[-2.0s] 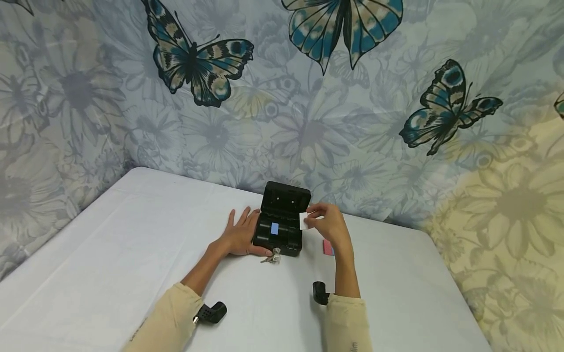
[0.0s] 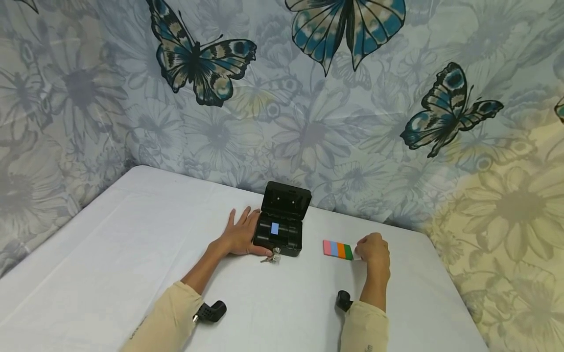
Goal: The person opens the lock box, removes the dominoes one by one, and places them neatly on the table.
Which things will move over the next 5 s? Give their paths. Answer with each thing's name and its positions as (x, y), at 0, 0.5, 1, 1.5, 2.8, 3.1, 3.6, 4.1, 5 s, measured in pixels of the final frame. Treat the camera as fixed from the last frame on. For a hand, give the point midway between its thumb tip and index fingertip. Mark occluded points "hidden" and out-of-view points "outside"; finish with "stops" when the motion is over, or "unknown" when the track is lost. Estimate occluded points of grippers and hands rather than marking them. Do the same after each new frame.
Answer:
right hand: (367, 250) (366, 251) (366, 247) (365, 242) (323, 221) (309, 217) (290, 221) (287, 222) (284, 225)

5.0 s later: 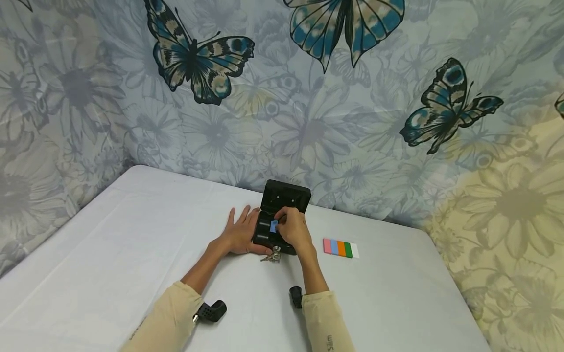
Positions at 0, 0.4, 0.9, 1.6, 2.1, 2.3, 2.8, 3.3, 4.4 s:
light blue domino: (274, 226) (274, 226) (274, 227) (285, 215) (291, 214) (297, 213) (318, 215) (352, 231) (362, 251)
right hand: (284, 224) (283, 224) (281, 225) (295, 212) (301, 210) (306, 209) (328, 213) (363, 228) (374, 249)

